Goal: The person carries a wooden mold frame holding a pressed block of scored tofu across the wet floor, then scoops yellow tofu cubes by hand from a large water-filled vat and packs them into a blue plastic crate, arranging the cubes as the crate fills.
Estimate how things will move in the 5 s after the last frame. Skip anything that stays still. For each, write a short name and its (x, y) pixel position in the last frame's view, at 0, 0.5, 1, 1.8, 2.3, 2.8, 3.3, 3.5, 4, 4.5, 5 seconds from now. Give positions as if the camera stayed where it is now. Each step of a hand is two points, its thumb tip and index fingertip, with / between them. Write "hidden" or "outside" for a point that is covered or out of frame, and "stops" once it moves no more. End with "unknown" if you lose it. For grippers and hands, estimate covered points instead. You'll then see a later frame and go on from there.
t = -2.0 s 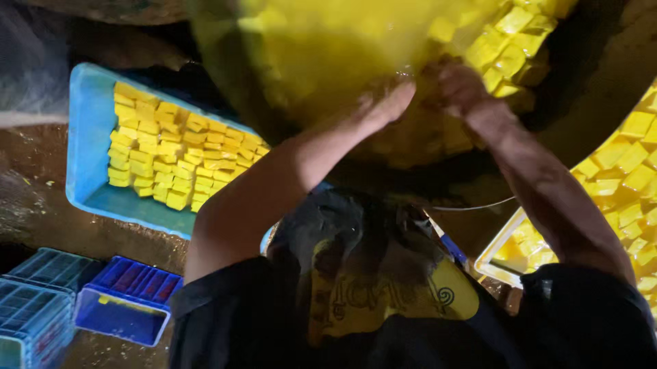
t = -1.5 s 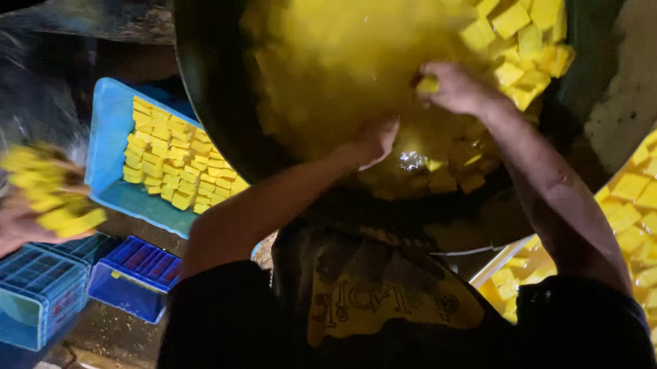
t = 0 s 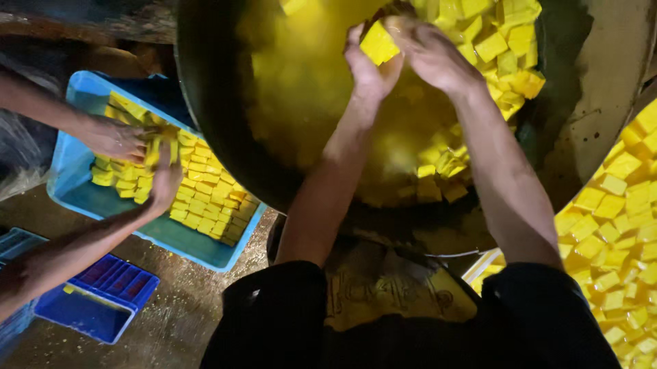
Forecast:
stack of yellow tofu cubes: (379, 43) (302, 71) (195, 109) (216, 191) (182, 211) (143, 242) (116, 236) (122, 231) (128, 234) hidden hidden
right hand: (394, 37)/(396, 14) (374, 79)/(371, 81) (348, 113)/(345, 98) (195, 215)/(173, 190) (163, 214)/(172, 205) (122, 224)/(123, 232) (102, 252)/(113, 240) (113, 254)/(127, 236) (119, 247)/(96, 212) (129, 222)/(129, 209) (425, 119)/(443, 100)

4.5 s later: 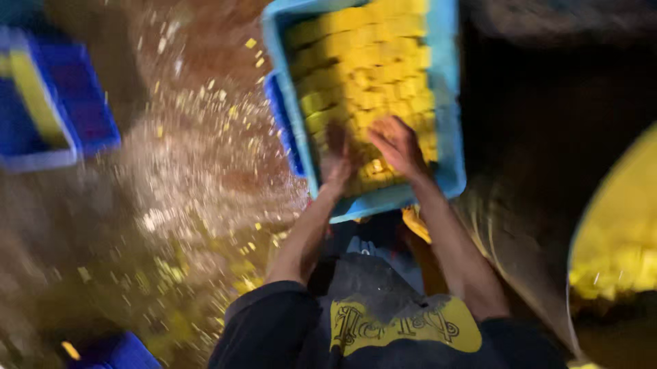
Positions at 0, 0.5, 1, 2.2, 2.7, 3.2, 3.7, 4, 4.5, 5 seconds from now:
handful of yellow tofu cubes: hidden hidden hidden (551, 143) (358, 152) hidden hidden hidden hidden hidden
handful of yellow tofu cubes: hidden hidden hidden outside (418, 160) hidden hidden hidden hidden hidden
handful of yellow tofu cubes: hidden hidden hidden hidden hidden hidden hidden hidden (578, 208) (439, 116)
left hand: (366, 144)/(344, 110) (632, 215)/outside (488, 229)/(495, 212) (550, 146)/(552, 124) (377, 148)/(357, 131) (651, 211)/outside (519, 215)/(523, 198) (518, 203)/(515, 195) (585, 220)/(583, 200) (462, 86)/(461, 75)
right hand: (353, 121)/(362, 109) (645, 260)/outside (568, 227)/(579, 226) outside (408, 151)/(423, 128) (625, 226)/outside (562, 217)/(573, 200) (634, 218)/(623, 197) (627, 149)/(634, 149) outside

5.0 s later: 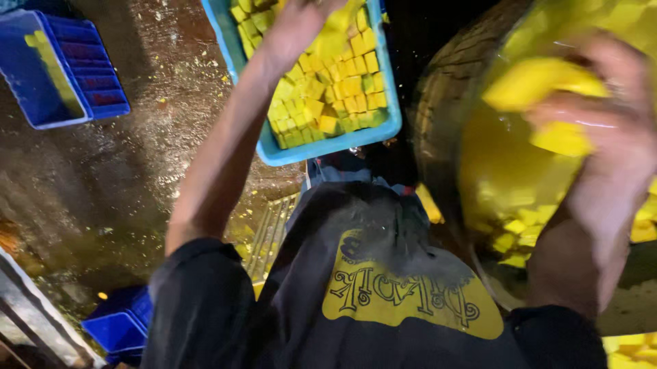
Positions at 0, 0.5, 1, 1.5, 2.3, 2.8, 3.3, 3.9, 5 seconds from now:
handful of yellow tofu cubes: (549, 100) (312, 74) hidden hidden hidden hidden hidden hidden hidden
handful of yellow tofu cubes: hidden hidden hidden hidden (500, 169) (347, 51) (288, 63) hidden hidden
handful of yellow tofu cubes: hidden hidden hidden hidden hidden (512, 126) (317, 57) hidden hidden
left hand: outside (316, 104)/(289, 83) (441, 56)/(456, 15) (449, 202)/(458, 186) (500, 188)/(503, 159) (340, 24)/(361, 26) (270, 3)/(265, 19) (554, 120)/(581, 83) (495, 118)/(508, 96)
right hand: (555, 102)/(549, 57) (294, 39)/(318, 24) (502, 139)/(530, 125) (488, 176)/(499, 164) (518, 164)/(508, 149) (528, 143)/(505, 105) (328, 3)/(332, 2) (516, 145)/(543, 130) (482, 144)/(472, 136)

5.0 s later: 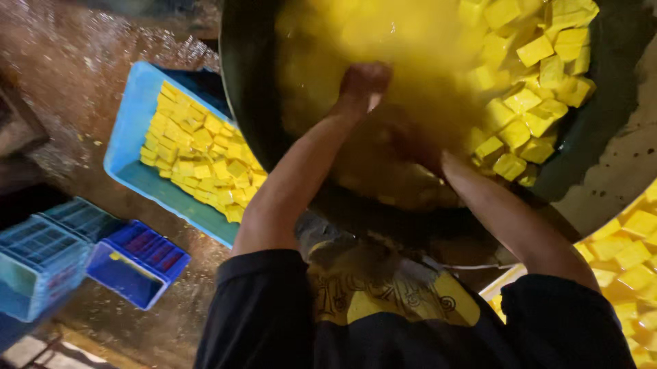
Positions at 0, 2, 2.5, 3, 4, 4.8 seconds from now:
round metal scoop pan with handle: hidden hidden hidden hidden (441, 55) (415, 53)
left hand: (385, 91)/(382, 66) (347, 177)/(339, 166) (290, 150)/(287, 141) (361, 102)/(352, 63) (395, 104)/(357, 43) (366, 125)/(341, 82)

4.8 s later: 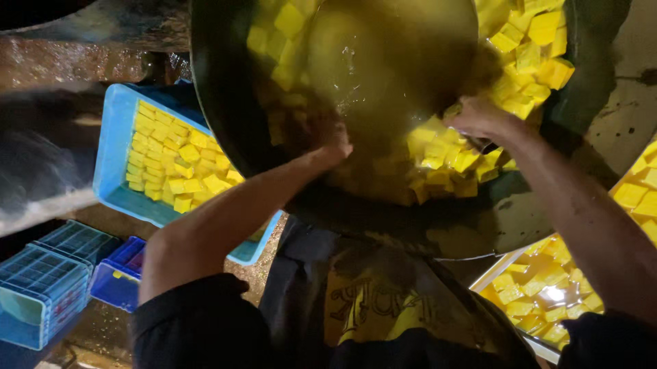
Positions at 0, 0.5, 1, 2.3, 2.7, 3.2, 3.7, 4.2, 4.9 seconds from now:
round metal scoop pan with handle: (392, 49) (396, 35) (436, 30) (444, 24) (418, 38) (413, 36) (410, 42) (406, 36) (417, 47)
left hand: (351, 125)/(322, 86) (345, 82)/(332, 39) (313, 54)/(321, 18) (398, 83)/(363, 9) (393, 83)/(344, 27) (383, 84)/(340, 44) (374, 86)/(340, 56) (366, 86)/(342, 63) (340, 59)/(328, 52)
right hand: (439, 128)/(456, 107) (462, 112)/(475, 96) (582, 100)/(560, 43) (421, 104)/(430, 101) (403, 111)/(426, 98) (399, 111)/(417, 98) (405, 116)/(406, 110) (411, 110)/(420, 129) (487, 136)/(492, 125)

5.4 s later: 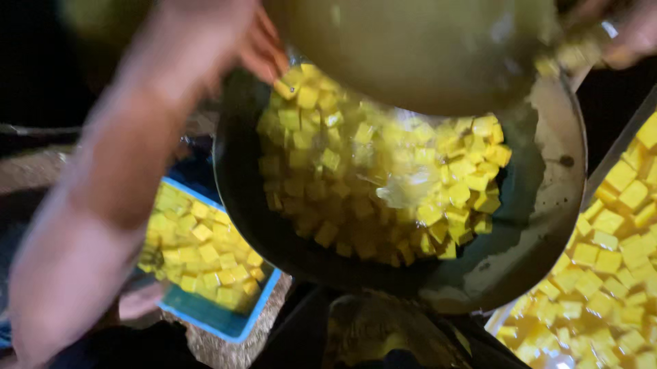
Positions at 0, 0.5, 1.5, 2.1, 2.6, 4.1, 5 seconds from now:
round metal scoop pan with handle: (411, 31) (326, 41) (406, 126) (396, 125) (395, 127) (410, 150) outside
left hand: outside outside (372, 150)/(356, 128) (365, 150)/(349, 130) (385, 150)/(383, 125) (352, 152)/(360, 146) outside
right hand: (535, 102)/(515, 50) (425, 134)/(423, 71) (394, 190)/(408, 187) (378, 181)/(394, 176) (379, 179)/(387, 191) (471, 234)/(464, 211) (578, 95)/(577, 67)

